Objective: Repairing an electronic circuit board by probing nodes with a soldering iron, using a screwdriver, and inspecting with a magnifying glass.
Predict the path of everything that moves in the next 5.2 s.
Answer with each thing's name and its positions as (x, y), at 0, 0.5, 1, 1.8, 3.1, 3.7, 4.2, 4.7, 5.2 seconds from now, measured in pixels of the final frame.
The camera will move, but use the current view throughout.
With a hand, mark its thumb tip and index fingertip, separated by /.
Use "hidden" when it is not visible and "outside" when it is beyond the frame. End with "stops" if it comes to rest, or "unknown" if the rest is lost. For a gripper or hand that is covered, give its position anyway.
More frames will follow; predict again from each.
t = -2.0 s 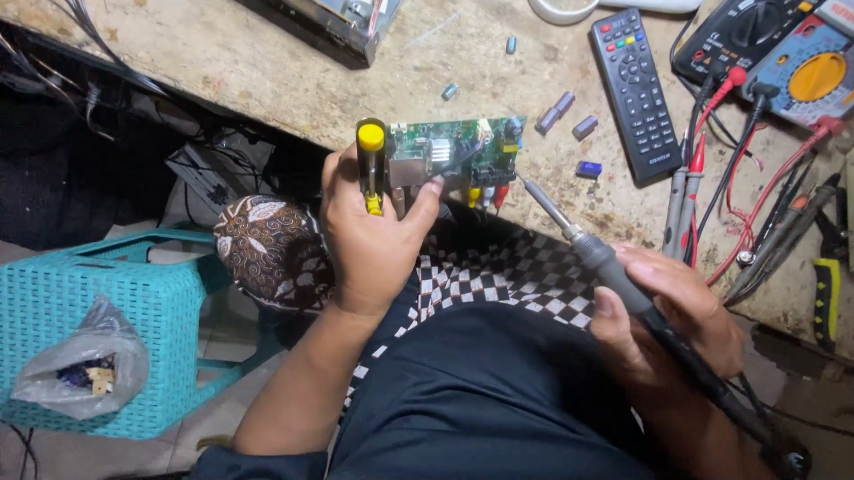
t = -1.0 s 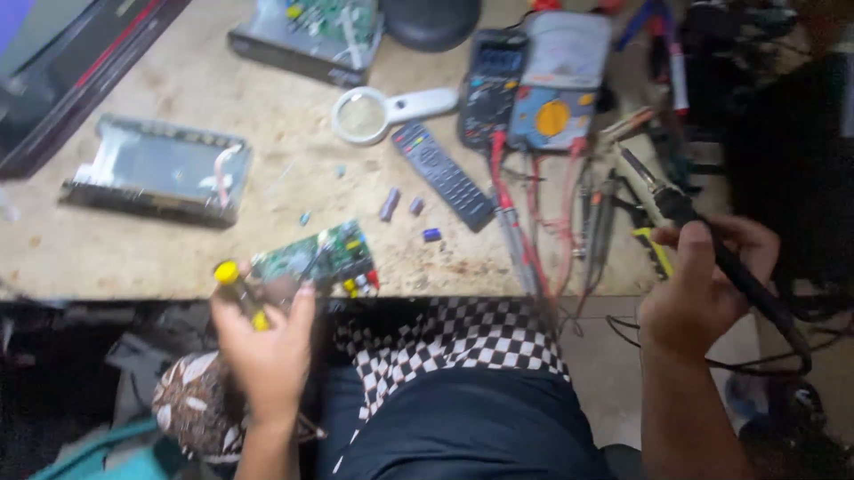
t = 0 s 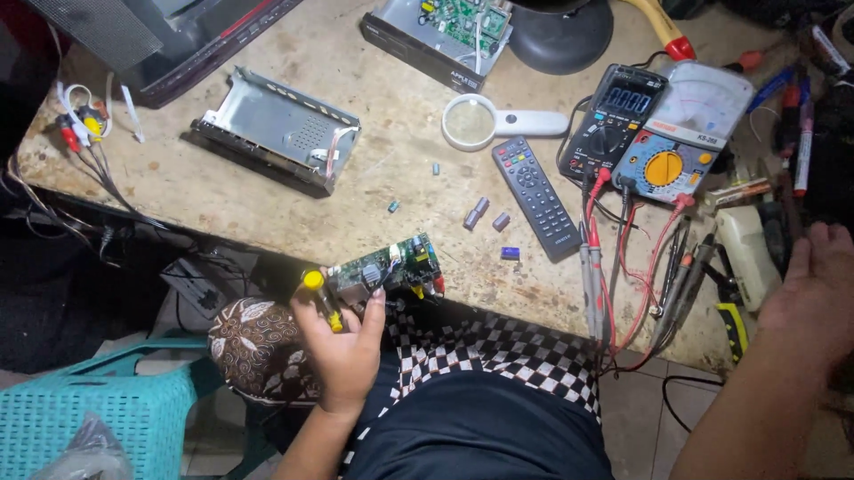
black and yellow desoldering pump: (323, 299) (367, 222) (362, 202) (379, 189) (457, 175) stops
green circuit board with RCA plugs: (383, 269) (419, 232) (410, 213) stops
blue capacitor: (510, 253) (510, 253) (512, 247) (514, 253) (541, 244) (511, 268) (505, 266) (506, 278) (511, 284)
left hand: (379, 297)/(329, 277) (397, 245)/(359, 213) (397, 223)/(353, 190) (382, 212)/(372, 176) (522, 162)/(532, 149) (512, 277)/(487, 248) (504, 274)/(479, 246) (498, 278)/(500, 269) (507, 290)/(504, 288)
right hand: (831, 258)/(840, 234) (507, 271)/(516, 245) (505, 256)/(515, 244) (513, 262)/(517, 247) (544, 261)/(548, 237) (524, 269)/(520, 257) (534, 254)/(514, 259) (515, 280)/(511, 277) (518, 283)/(515, 292)

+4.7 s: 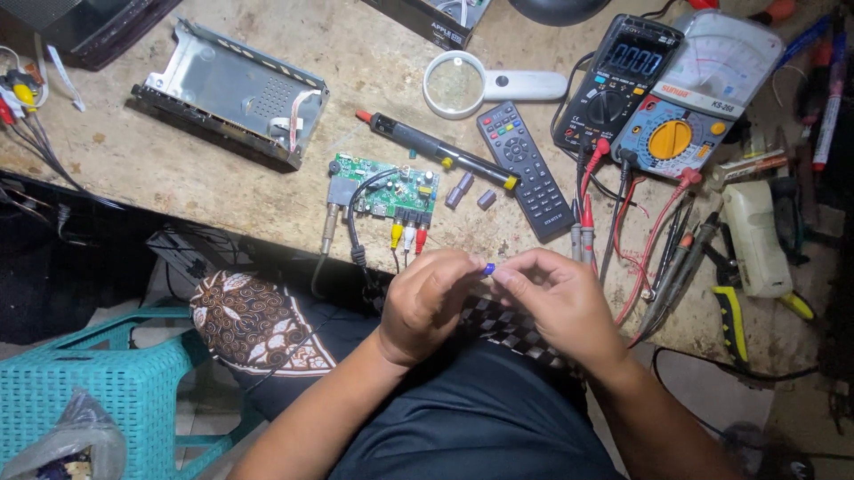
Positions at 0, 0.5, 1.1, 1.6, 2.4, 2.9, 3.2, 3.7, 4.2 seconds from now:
blue capacitor: (488, 269) (493, 278) (496, 278) (473, 254) (484, 246) hidden hidden hidden hidden
left hand: (479, 270)/(481, 263) (487, 286)/(483, 286) (488, 290)/(489, 277) (481, 272)/(472, 242) (489, 266)/(481, 237) (523, 264)/(514, 241) (502, 257)/(492, 231) (492, 253)/(475, 228) (489, 252)/(472, 232)
right hand: (500, 270)/(496, 266) (502, 275)/(499, 284) (619, 261)/(605, 243) (699, 201)/(722, 181) (792, 107)/(808, 77) (658, 279)/(664, 253) (754, 258)/(800, 233) (813, 229)/(835, 199) (716, 261)/(768, 221)

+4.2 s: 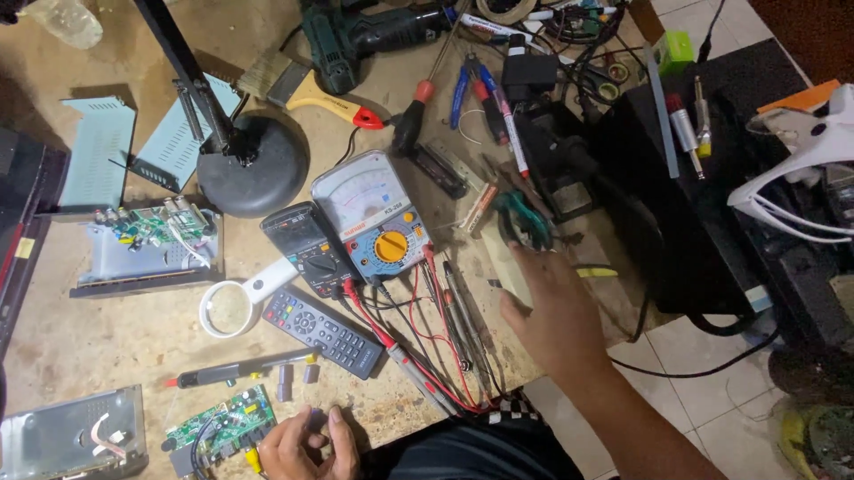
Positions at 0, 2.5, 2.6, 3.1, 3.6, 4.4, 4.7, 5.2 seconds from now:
blue capacitor: hidden (323, 475) (326, 473) (338, 465) (336, 464) (328, 469) stops
thin dark cutter blade: hidden hidden (417, 338) (314, 433) (317, 467) (311, 462) (311, 467) outside
left hand: (339, 412)/(309, 411) outside/(322, 479) outside/(325, 473) (340, 477)/(336, 462) (339, 478)/(335, 462) (331, 479)/(328, 466) stops

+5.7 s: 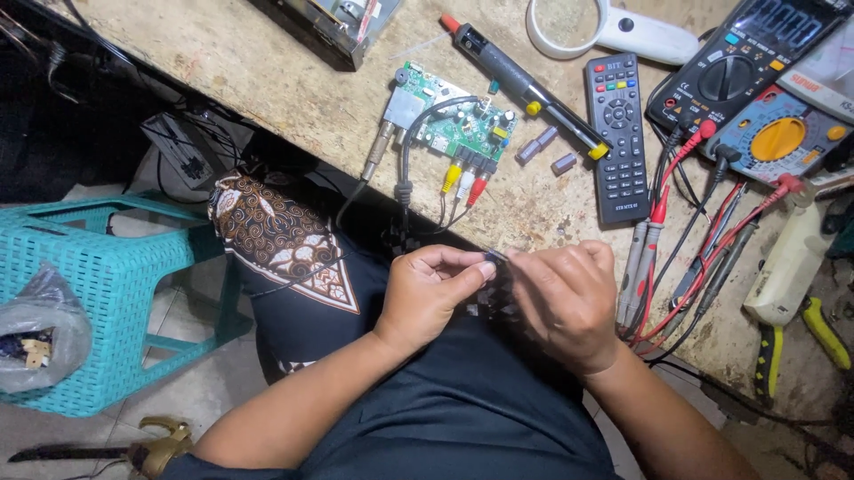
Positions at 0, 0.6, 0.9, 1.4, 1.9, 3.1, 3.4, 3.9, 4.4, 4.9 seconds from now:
blue capacitor: (488, 259) (500, 261) (505, 264) (505, 265) (506, 265) (491, 253) (490, 252) (491, 251) (495, 257) (500, 258)
thin dark cutter blade: (498, 255) (523, 249) (515, 259) (517, 260) (529, 256) (513, 254) (502, 258) (506, 248) (532, 242) (538, 241)
left hand: (493, 269)/(484, 251) (501, 272)/(495, 267) (507, 273)/(503, 275) (507, 270)/(502, 284) (507, 269)/(501, 286) (490, 265)/(482, 249) (489, 260)/(482, 250) (492, 258)/(484, 249) (500, 266)/(493, 264) (503, 266)/(502, 276)
right hand: (518, 259)/(516, 247) (527, 266)/(526, 254) (536, 274)/(532, 262) (534, 276)/(531, 266) (537, 276)/(534, 267) (527, 267)/(524, 254) (518, 272)/(513, 257) (519, 270)/(517, 253) (537, 262)/(534, 252) (545, 262)/(541, 252)

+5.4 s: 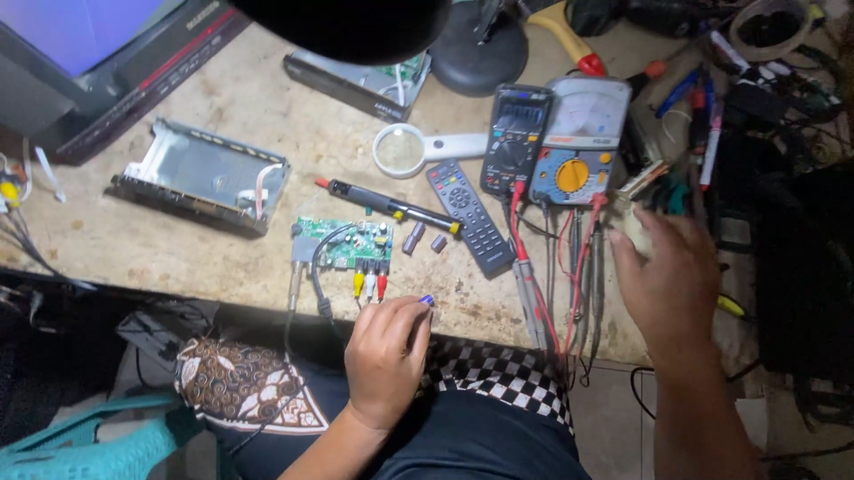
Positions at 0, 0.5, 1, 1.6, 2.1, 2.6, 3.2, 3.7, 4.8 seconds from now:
short grey-purple capacitor: (439, 243) (439, 243) (439, 243) (439, 243) (439, 243) (439, 243) (439, 243) (439, 243) (436, 280)
analog multimeter with yellow dial: (580, 141) (586, 147) (610, 141) (616, 139) stops
left hand: (428, 314)/(426, 305) (430, 316)/(422, 300) (432, 317)/(422, 300) (427, 321)/(416, 306) (419, 326)/(413, 309) (421, 327)/(414, 309) (424, 326)/(417, 308) (425, 320)/(417, 299) (422, 303)/(411, 281)
right hand: (621, 231)/(638, 209) (635, 63)/(613, 101) (663, 61)/(648, 76) (520, 154)/(522, 170) (552, 159)/(559, 149) (549, 150)/(565, 126) (548, 148)/(563, 126) (537, 167)/(566, 140) (435, 292)/(441, 273)

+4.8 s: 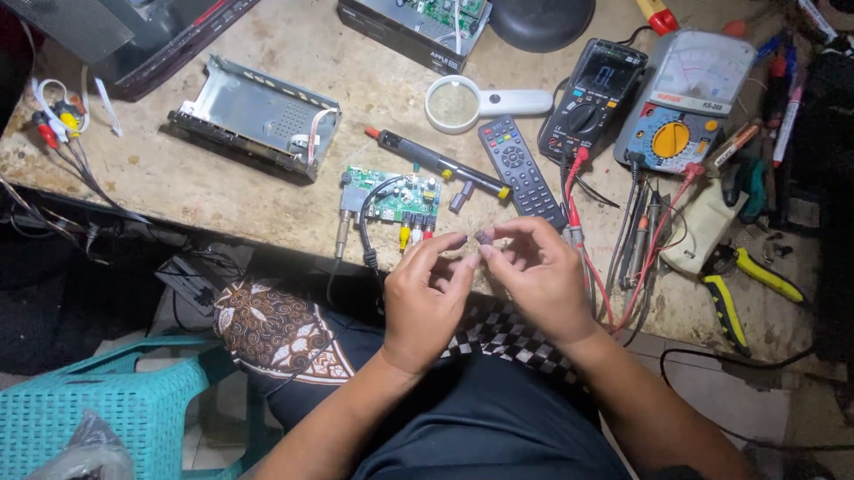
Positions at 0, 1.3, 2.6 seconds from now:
short grey-purple capacitor: (483, 239) (470, 291) (472, 284)
left hand: (473, 258)/(464, 235) (465, 296)/(451, 276) (478, 296)/(462, 276)
right hand: (485, 249)/(493, 229) (486, 284)/(476, 284) (663, 252)/(664, 229)

